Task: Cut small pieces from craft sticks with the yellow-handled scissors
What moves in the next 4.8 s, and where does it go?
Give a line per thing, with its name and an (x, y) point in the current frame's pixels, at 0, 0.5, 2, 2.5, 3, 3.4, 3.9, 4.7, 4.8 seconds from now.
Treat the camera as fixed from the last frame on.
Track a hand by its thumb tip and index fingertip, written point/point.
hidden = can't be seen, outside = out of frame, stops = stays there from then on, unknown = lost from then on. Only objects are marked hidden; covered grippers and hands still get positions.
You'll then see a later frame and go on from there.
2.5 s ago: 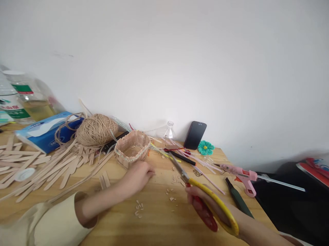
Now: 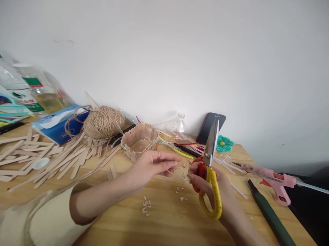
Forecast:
yellow and red handled scissors: (208, 164) (205, 171) (188, 185) (188, 183) (191, 183) (189, 183) stops
small craft stick piece: (178, 163) (180, 170) (177, 160) (177, 159) (177, 159) (175, 157) (174, 157) (172, 153) (172, 153)
left hand: (177, 165)/(180, 161) (181, 171)/(177, 170) (177, 161)/(173, 163) (176, 160)/(173, 162) (176, 160)/(173, 161) (175, 157)/(174, 159) (174, 156)/(173, 158) (172, 150)/(170, 154) (172, 152)/(170, 156)
right hand: (187, 173)/(192, 172) (179, 178)/(185, 176) (176, 201)/(170, 189) (177, 198)/(173, 192) (169, 193)/(174, 194) (172, 192)/(179, 198) (178, 193)/(183, 198) (175, 196)/(176, 200) (176, 199)/(177, 200)

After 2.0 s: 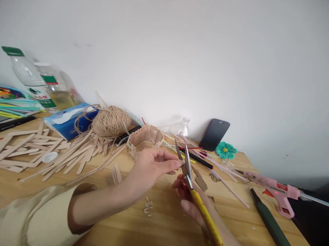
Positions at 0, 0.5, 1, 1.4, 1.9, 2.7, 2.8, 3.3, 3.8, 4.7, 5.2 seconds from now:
yellow and red handled scissors: (191, 188) (191, 187) (193, 187) (192, 187) (191, 187) (191, 188) (191, 188) (190, 188) (190, 187) (198, 182) (197, 183)
small craft stick piece: (182, 163) (183, 162) (183, 161) (181, 160) (180, 159) (178, 155) (178, 156) (178, 158) (178, 158) (180, 162) (181, 161)
left hand: (183, 163)/(179, 165) (182, 163)/(178, 165) (182, 162)/(179, 163) (181, 159)/(179, 161) (180, 158)/(178, 161) (178, 153)/(176, 156) (179, 154)/(176, 158) (178, 156)/(175, 162) (179, 156)/(176, 160) (181, 162)/(179, 160) (183, 162)/(182, 161)
right hand: (180, 203)/(173, 191) (181, 200)/(176, 194) (172, 195)/(176, 198) (175, 195)/(181, 201) (180, 196)/(185, 201) (179, 198)/(178, 203) (181, 200)/(180, 203) (179, 198)/(184, 206) (178, 192)/(191, 208) (182, 191)/(186, 197) (181, 190)/(187, 198)

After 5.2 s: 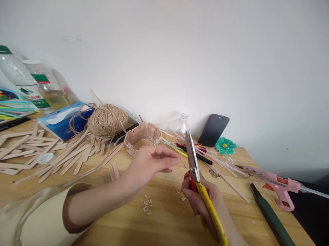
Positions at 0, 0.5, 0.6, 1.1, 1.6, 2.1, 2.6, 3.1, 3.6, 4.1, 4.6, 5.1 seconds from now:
yellow and red handled scissors: (196, 180) (193, 179) (194, 179) (190, 183) (189, 184) (190, 185) (192, 186) stops
left hand: (181, 159)/(180, 158) (178, 156)/(176, 155) (179, 156)/(178, 154) (178, 158)/(175, 155) (178, 158)/(173, 158) stops
right hand: (180, 188)/(186, 196) (178, 186)/(185, 196) (179, 187)/(185, 196) (171, 198)/(177, 197) (178, 197)/(181, 198) (177, 196)/(185, 203) (174, 194)/(181, 197) (177, 196)/(186, 203) (179, 198)/(184, 199) (178, 196)/(190, 202) (181, 201)/(186, 200) (181, 198)/(186, 202)

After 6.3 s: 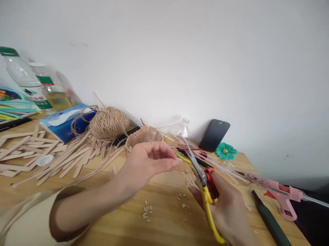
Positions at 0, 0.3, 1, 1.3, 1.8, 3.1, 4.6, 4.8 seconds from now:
small craft stick piece: (179, 161) (177, 162) (178, 163) (178, 162) (177, 159) (174, 155) (174, 152) (173, 150)
left hand: (180, 161)/(176, 160) (180, 162)/(176, 160) (179, 162)/(176, 160) (179, 162)/(174, 160) (178, 160)/(174, 157) (178, 156)/(174, 154) (176, 150)/(173, 150) (175, 149)/(172, 149)
right hand: (190, 185)/(206, 192) (195, 184)/(211, 189) (201, 182)/(215, 187) (198, 182)/(214, 186) (197, 184)/(216, 192) (195, 189)/(216, 199) (190, 195)/(197, 203) (192, 200)/(193, 204)

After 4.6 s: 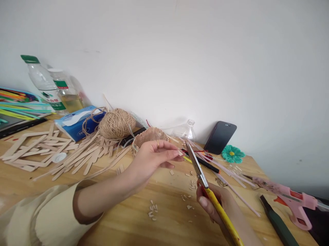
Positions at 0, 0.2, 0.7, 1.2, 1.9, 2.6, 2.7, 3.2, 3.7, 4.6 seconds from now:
yellow and red handled scissors: (205, 186) (204, 187) (199, 190) stops
small craft stick piece: (180, 153) (179, 151) (179, 153) (180, 152) (180, 153) (180, 154) (180, 154) (181, 154) (181, 161) (184, 161)
left hand: (182, 151)/(179, 151) (181, 150)/(178, 150) (181, 151)/(179, 153) (181, 151)/(179, 154) (180, 154)/(179, 154) (181, 153)/(179, 154) (181, 154)/(179, 153) (182, 153)/(180, 155) (183, 161)/(181, 164) (183, 162)/(182, 163)
right hand: (196, 196)/(203, 205) (198, 201)/(199, 206) (192, 202)/(200, 209) (190, 200)/(202, 210) (188, 197)/(203, 209) (187, 198)/(204, 211) (186, 198)/(203, 212) (194, 199)/(194, 212) (187, 201)/(188, 203) (187, 201)/(190, 205)

